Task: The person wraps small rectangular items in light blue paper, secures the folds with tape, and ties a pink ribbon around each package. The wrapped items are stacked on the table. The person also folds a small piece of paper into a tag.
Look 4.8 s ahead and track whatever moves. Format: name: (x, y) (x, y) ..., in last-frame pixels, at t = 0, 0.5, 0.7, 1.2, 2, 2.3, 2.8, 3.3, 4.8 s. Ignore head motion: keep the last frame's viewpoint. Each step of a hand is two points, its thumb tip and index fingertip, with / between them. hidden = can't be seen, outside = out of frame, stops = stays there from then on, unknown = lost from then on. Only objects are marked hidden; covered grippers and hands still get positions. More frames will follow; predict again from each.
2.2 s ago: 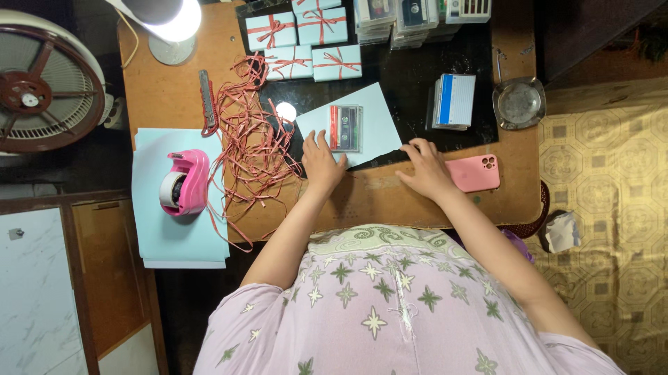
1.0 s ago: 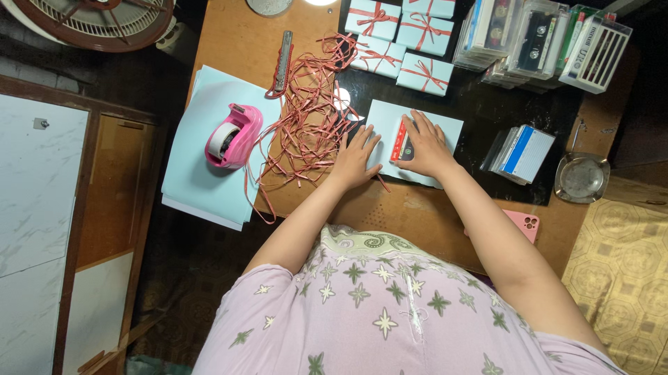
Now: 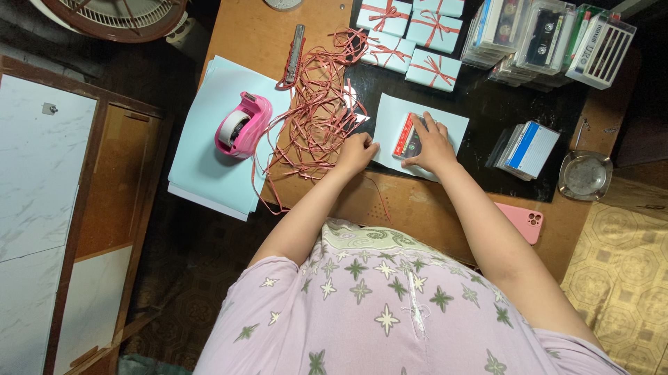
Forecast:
light blue wrapping paper sheet: (420, 136) (419, 139) (422, 138) (426, 138) (411, 126) stops
piece of clear adhesive tape: hidden hidden hidden hidden hidden hidden hidden (270, 91) (293, 91)
left hand: (378, 145)/(369, 148) (382, 137)/(370, 142) (385, 138)/(376, 141) (408, 158)/(405, 147) (256, 99)/(249, 92) (258, 105)/(256, 109) (260, 101)/(259, 102) (254, 99)/(225, 75) (289, 91)/(286, 91)
right hand: (403, 172)/(413, 115) (411, 171)/(424, 114) (408, 169)/(428, 114) (413, 168)/(432, 113) (326, 133)/(317, 110) (293, 118)/(286, 100) (268, 94)/(268, 88) (273, 93)/(274, 93) (310, 98)/(300, 90)

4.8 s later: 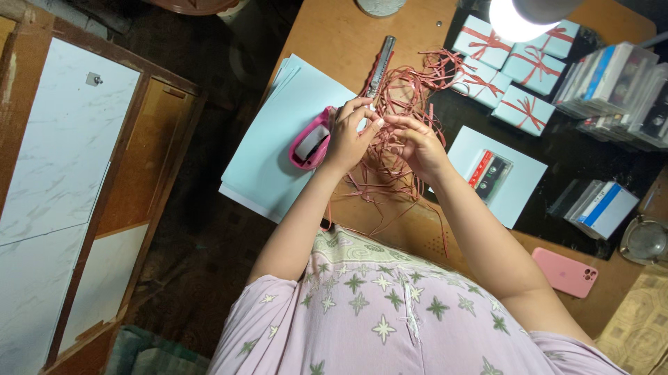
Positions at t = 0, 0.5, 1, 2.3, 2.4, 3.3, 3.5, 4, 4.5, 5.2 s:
light blue wrapping paper sheet: (492, 175) (492, 175) (492, 175) (482, 189) (482, 189) (496, 191) (499, 192) (497, 191) (499, 192) (493, 186)
cassette tape with red label: (488, 175) (488, 175) (488, 175) (477, 187) (477, 187) (491, 197) (494, 198) (495, 195) (497, 194) (490, 190)
piece of clear adhesive tape: (382, 121) (464, 169) (498, 181) (499, 151) (498, 152) (522, 154) (526, 156) (522, 156) (492, 187) (483, 179)
left hand: (381, 121)/(375, 119) (455, 173)/(448, 169) (457, 169)/(447, 144) (437, 175)/(426, 173) (438, 175)/(427, 174) (481, 192)/(476, 188) (471, 204)/(480, 191) (470, 204)/(485, 186) (470, 204)/(494, 181) (467, 200)/(486, 178)
right hand: (398, 132)/(389, 120) (473, 172)/(474, 160) (497, 187)/(501, 178) (462, 216)/(499, 157) (463, 215)/(499, 157) (470, 213)/(524, 158) (470, 214)/(529, 162) (476, 214)/(522, 162) (496, 198)/(489, 186) (486, 179)/(488, 184)

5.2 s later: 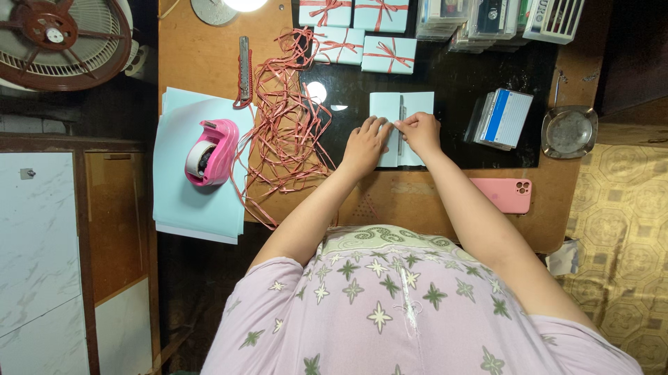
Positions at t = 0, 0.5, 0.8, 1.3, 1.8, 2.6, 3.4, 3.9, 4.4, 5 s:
light blue wrapping paper sheet: (401, 127) (401, 128) (401, 127) (397, 126) (395, 134) (383, 154) (384, 152) (381, 149) (391, 158) (391, 158)
left hand: (386, 149)/(390, 122) (386, 150)/(394, 123) (387, 147)/(394, 127) (398, 141)/(385, 115) (394, 144)/(372, 98) (375, 162)/(389, 122) (362, 147)/(350, 132) (362, 149)/(350, 131) (276, 132)/(266, 121) (223, 137)/(222, 139)
right hand: (396, 123)/(403, 127) (399, 132)/(403, 129) (406, 132)/(409, 130) (405, 138)/(427, 123) (406, 148)/(420, 116) (390, 179)/(390, 177) (396, 146)/(403, 143) (398, 137)/(399, 133) (332, 136)/(326, 128) (243, 133)/(238, 124)

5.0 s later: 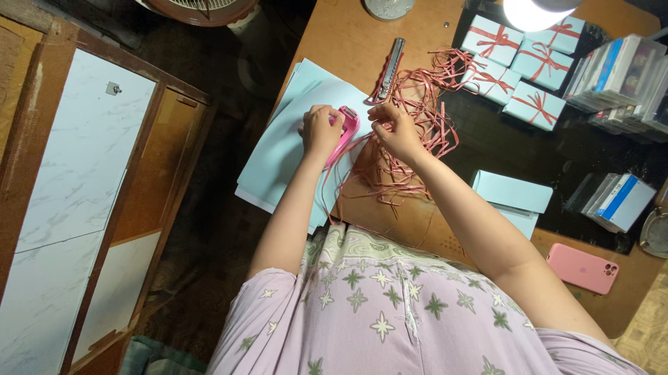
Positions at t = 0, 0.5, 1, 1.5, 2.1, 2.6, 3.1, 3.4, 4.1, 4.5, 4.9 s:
light blue wrapping paper sheet: (508, 202) (508, 202) (508, 202) (508, 202) (508, 202) (508, 202) (508, 202) (508, 202) (502, 207) (484, 194) (488, 196)
piece of clear adhesive tape: hidden hidden (359, 107) (358, 103) (398, 122) (477, 182) (518, 200) (533, 211) (568, 206) (533, 210) (538, 211)
left hand: (342, 119)/(338, 119) (344, 112)/(340, 108) (354, 118)/(322, 75) (361, 127)/(336, 80) (397, 122)/(393, 117) (482, 183)/(473, 174) (526, 206)/(510, 200) (530, 219)/(518, 209) (503, 225)/(519, 193) (464, 237)/(481, 216) (468, 233)/(487, 215)
right hand: (375, 124)/(372, 114) (352, 110)/(355, 108) (363, 107)/(362, 107) (357, 98)/(357, 99) (410, 132)/(405, 121) (478, 194)/(472, 178) (519, 221)/(519, 199) (547, 216)/(537, 205) (574, 212)/(572, 209) (510, 220)/(537, 210) (515, 220)/(542, 213)

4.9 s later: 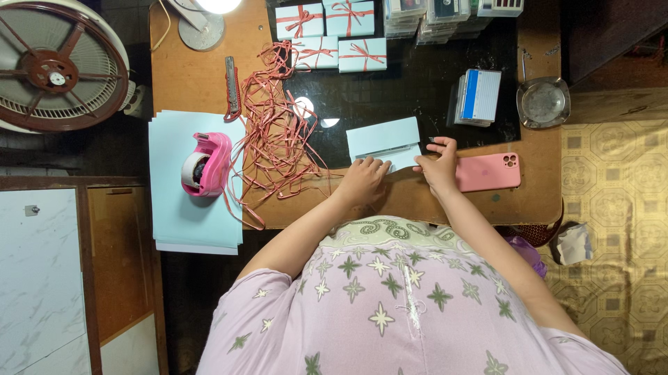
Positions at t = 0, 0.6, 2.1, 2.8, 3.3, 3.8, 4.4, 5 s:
light blue wrapping paper sheet: (385, 149) (392, 142) (372, 147) (377, 149) (377, 148) (377, 149) (386, 151) (397, 145)
piece of clear adhesive tape: (430, 140) (422, 120) (387, 119) (383, 137) (380, 134) hidden hidden hidden
left hand: (379, 189)/(383, 166) (378, 143)/(372, 138) (352, 145)/(344, 138) (379, 184)/(379, 154) (384, 181)/(380, 149) (375, 183)/(374, 154) (372, 169)/(380, 135) (400, 164)/(374, 128)
right hand: (416, 158)/(435, 140) (416, 132)/(427, 122) (389, 142)/(391, 120) (394, 145)/(385, 139) (396, 141)/(383, 130) (382, 140)/(382, 138) (400, 134)/(401, 117) (404, 149)/(423, 122)

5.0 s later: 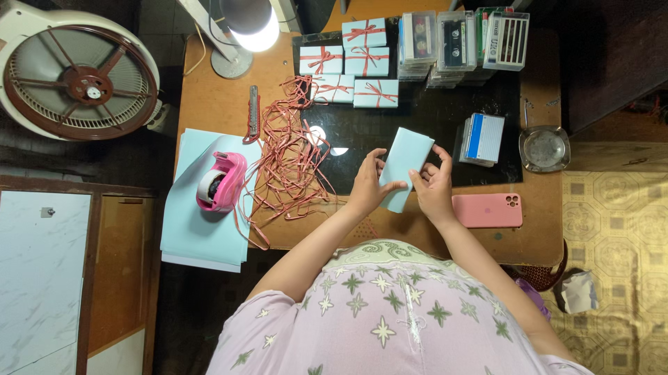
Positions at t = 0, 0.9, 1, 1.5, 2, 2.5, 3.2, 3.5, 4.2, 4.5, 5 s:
light blue wrapping paper sheet: (404, 169) (402, 174) (400, 179) (396, 187) (398, 176) (396, 175) (396, 171) (394, 169) (393, 168) (394, 172) (393, 178)
left hand: (406, 187)/(383, 152) (394, 166)/(394, 142) (393, 161)/(395, 150) (393, 160)/(392, 160) (393, 161)/(385, 141) (394, 169)/(394, 158) (392, 170)/(392, 160) (393, 171)/(386, 153) (392, 170)/(382, 149) (392, 175)/(387, 157) (391, 179)/(397, 138)
right hand: (411, 172)/(430, 149) (416, 176)/(425, 148) (414, 179)/(421, 151) (406, 189)/(411, 162) (412, 178)/(420, 154) (414, 164)/(414, 162) (398, 175)/(399, 163) (407, 167)/(401, 162) (401, 172)/(398, 162) (408, 172)/(407, 173) (400, 175)/(401, 173)

